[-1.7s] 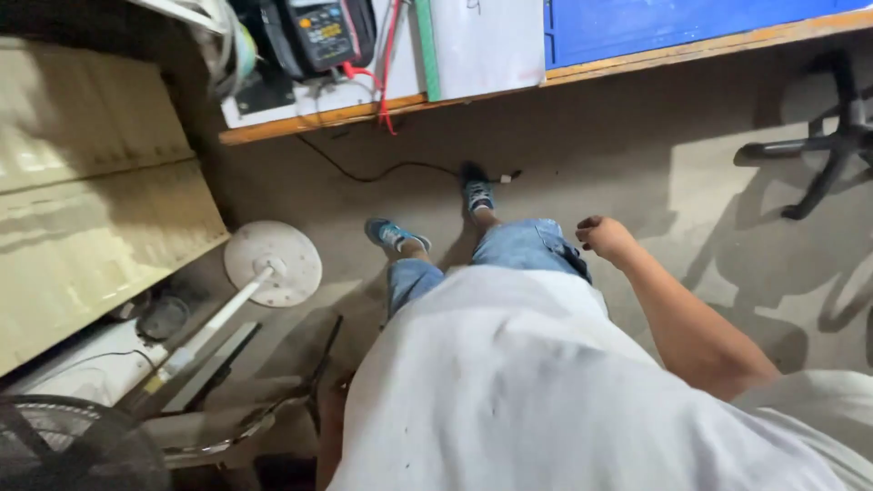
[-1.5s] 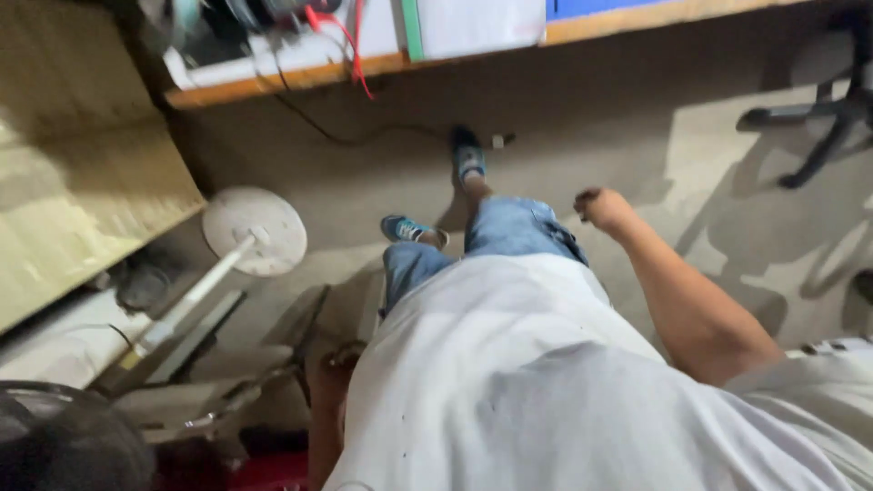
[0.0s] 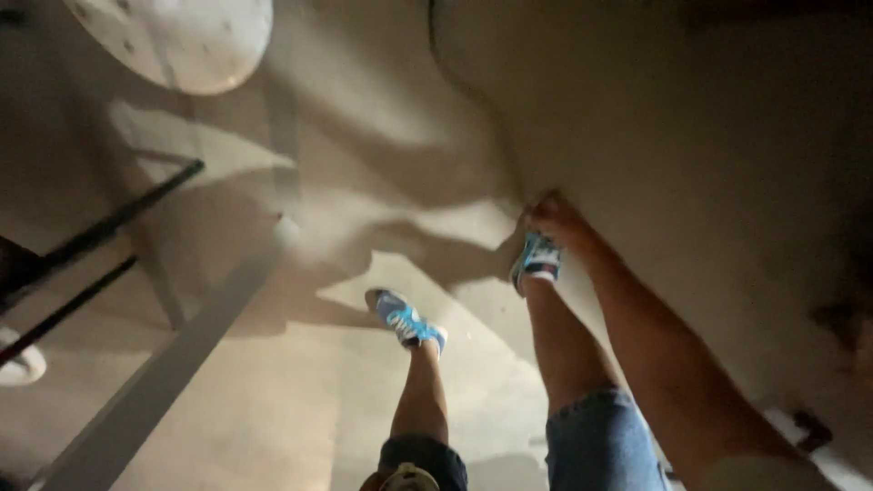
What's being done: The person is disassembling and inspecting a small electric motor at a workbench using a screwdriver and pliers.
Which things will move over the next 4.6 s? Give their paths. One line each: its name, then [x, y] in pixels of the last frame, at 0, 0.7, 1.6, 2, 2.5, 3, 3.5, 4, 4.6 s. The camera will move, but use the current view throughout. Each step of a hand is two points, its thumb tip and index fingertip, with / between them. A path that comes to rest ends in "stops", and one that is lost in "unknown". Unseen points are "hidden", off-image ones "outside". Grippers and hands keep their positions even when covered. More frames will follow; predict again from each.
round brass-coloured motor end cap: [408, 479] outside hidden hidden hidden hidden hidden hidden hidden
left hand: [392, 474]/[396, 437] outside unknown
right hand: [524, 215]/[532, 210] outside unknown

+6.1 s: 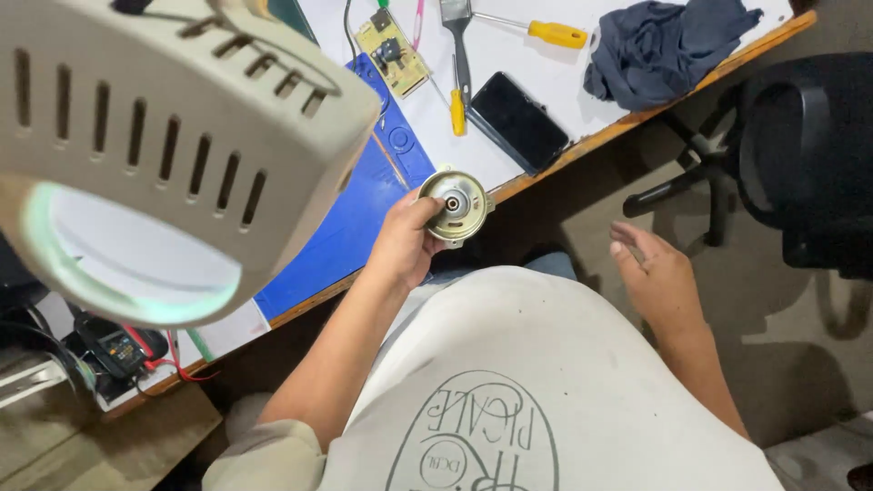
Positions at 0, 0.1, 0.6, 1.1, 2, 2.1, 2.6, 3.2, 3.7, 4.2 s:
round brass-coloured motor end cap: [453, 206] [453, 196] [473, 195] [470, 210] [474, 209] [478, 212] [483, 225] [478, 229] [485, 232] [462, 237]
large yellow-handled screwdriver: [537, 29] [537, 29] [536, 38] [588, 45] [531, 175] [539, 182] [539, 180] [535, 189] [547, 195] [548, 179]
left hand: [444, 203]/[448, 191] [442, 189]/[446, 179] [475, 209]/[462, 188] [468, 223]/[450, 203] [471, 227]/[459, 206] [470, 230]/[462, 209] [471, 225]/[475, 223] [465, 232]/[466, 223] [467, 238]/[467, 221] [442, 240]/[451, 232]
right hand: [618, 247]/[618, 229] [610, 195]/[608, 177] [551, 60]/[545, 32] [603, 45]/[602, 29] [565, 179]/[546, 170] [574, 188]/[556, 178] [566, 180]/[548, 172] [576, 181]/[552, 177] [568, 192]/[542, 207] [576, 168]/[544, 181]

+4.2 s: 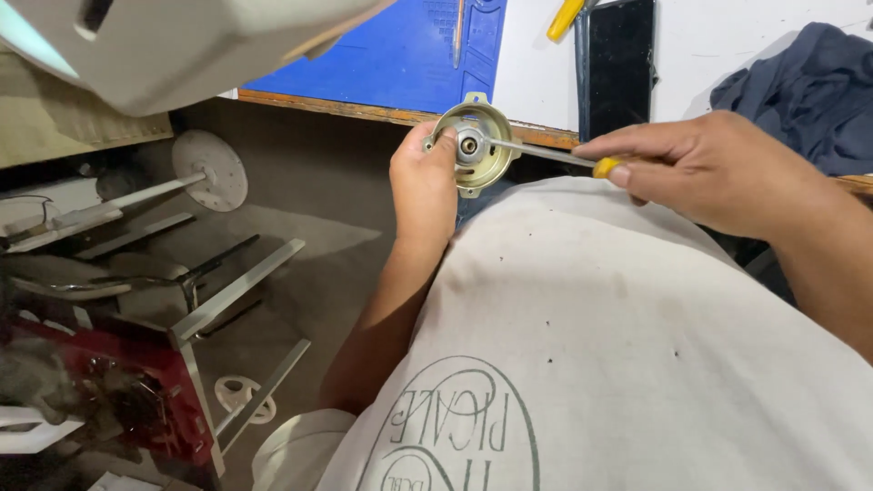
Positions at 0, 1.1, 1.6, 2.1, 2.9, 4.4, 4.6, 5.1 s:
round brass-coloured motor end cap: [472, 146] [485, 153] [490, 160] [489, 160] [481, 153] [685, 246] [766, 253] outside
large yellow-handled screwdriver: [589, 164] [581, 167] [574, 163] [591, 144] outside outside stops
left hand: [451, 134]/[466, 132] [467, 137]/[479, 137] [471, 142]/[483, 144] [468, 139]/[482, 138] [495, 148]/[475, 119] [708, 260]/[714, 216] [804, 262]/[802, 213] outside
right hand: [627, 168]/[588, 153] [605, 181]/[577, 161] [607, 177]/[575, 150] [614, 167]/[588, 139] [708, 84]/[731, 32] [798, 268]/[833, 270] [766, 273]/[815, 283] [789, 290]/[830, 292]

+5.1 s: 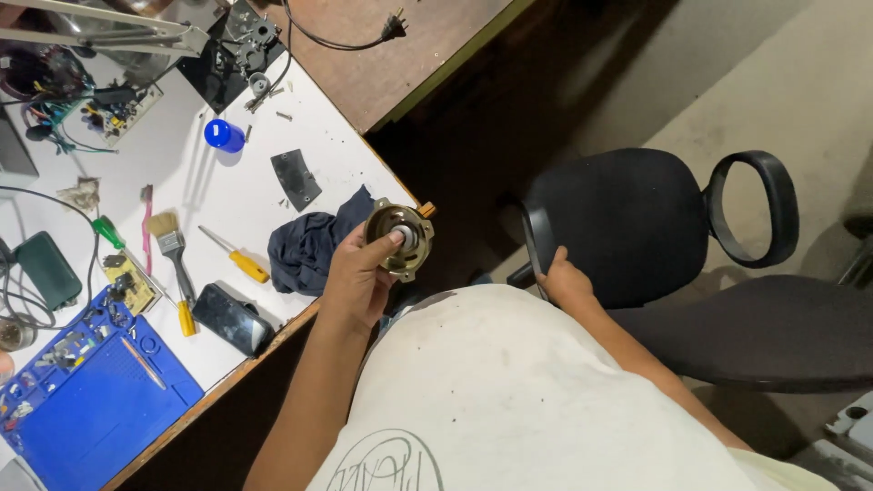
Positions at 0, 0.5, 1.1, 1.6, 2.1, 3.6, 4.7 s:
round brass-coloured motor end cap: [398, 239] [399, 154] [393, 58] [405, 24] [416, 17] outside [440, 1]
black office chair: [625, 232] [661, 207] outside hidden hidden hidden hidden
left hand: [403, 234]/[396, 220] [394, 144]/[397, 142] [354, 33]/[408, 21] [363, 13]/[402, 0] [374, 3]/outside outside outside
right hand: [538, 277]/[564, 252] [624, 258]/[644, 267] outside outside outside outside outside

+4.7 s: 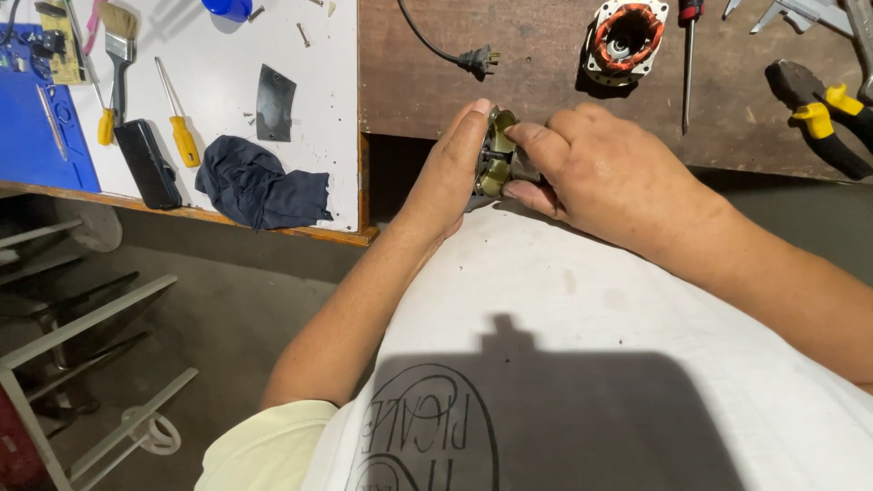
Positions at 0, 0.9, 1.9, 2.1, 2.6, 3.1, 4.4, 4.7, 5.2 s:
round brass-coloured motor end cap: [494, 153] [474, 157] [467, 162] [436, 160] [433, 161] [439, 160] [516, 157] [541, 136] [547, 133]
metal motor rotor with shaft: [527, 164] [602, 120] [596, 157] [559, 166] [538, 172] [538, 169] [560, 145] hidden hidden
left hand: [481, 106]/[512, 112] [455, 113]/[478, 116] [442, 99]/[476, 114] [433, 94]/[472, 133] [441, 96]/[479, 140] [445, 93]/[483, 143] [479, 75]/[510, 124] [512, 64]/[524, 100] [549, 106]/[540, 46]
right hand: [513, 192]/[522, 127] [575, 144]/[577, 119] [587, 157]/[569, 136] [550, 191]/[539, 149] [523, 199]/[522, 141] [542, 197]/[506, 166] [546, 166]/[519, 128] [547, 147]/[512, 115] [551, 148]/[516, 114]

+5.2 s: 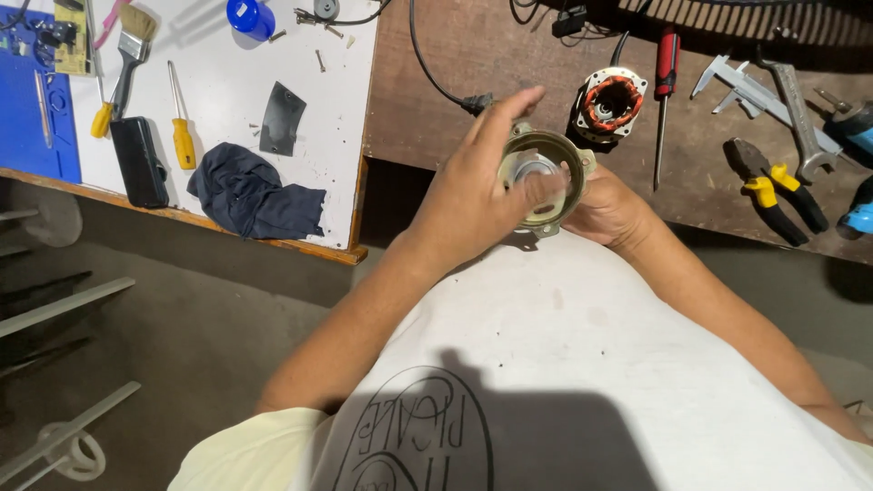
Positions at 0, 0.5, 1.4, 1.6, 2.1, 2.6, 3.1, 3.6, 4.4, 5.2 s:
round brass-coloured motor end cap: [540, 180] [553, 196] [515, 190] [458, 174] [483, 177] [469, 169] [445, 178] [431, 195] [407, 159] [412, 162]
metal motor rotor with shaft: hidden hidden [572, 178] [592, 187] [708, 160] [708, 166] [688, 163] stops
left hand: [545, 158]/[538, 106] [580, 248]/[561, 141] [531, 194]/[528, 156] [484, 185]/[475, 145] [480, 178]/[475, 155] [459, 175]/[459, 156] [439, 182]/[439, 166] [423, 188]/[414, 193] [396, 168]/[389, 158] [400, 200]/[416, 129]
right hand: [538, 193]/[509, 160] [540, 194]/[512, 160] [570, 192]/[550, 158] [605, 165]/[569, 180] [695, 153]/[728, 154] [689, 176]/[735, 158] [513, 183]/[520, 160] [433, 187]/[432, 186] [427, 169]/[417, 162] [420, 136]/[417, 130]

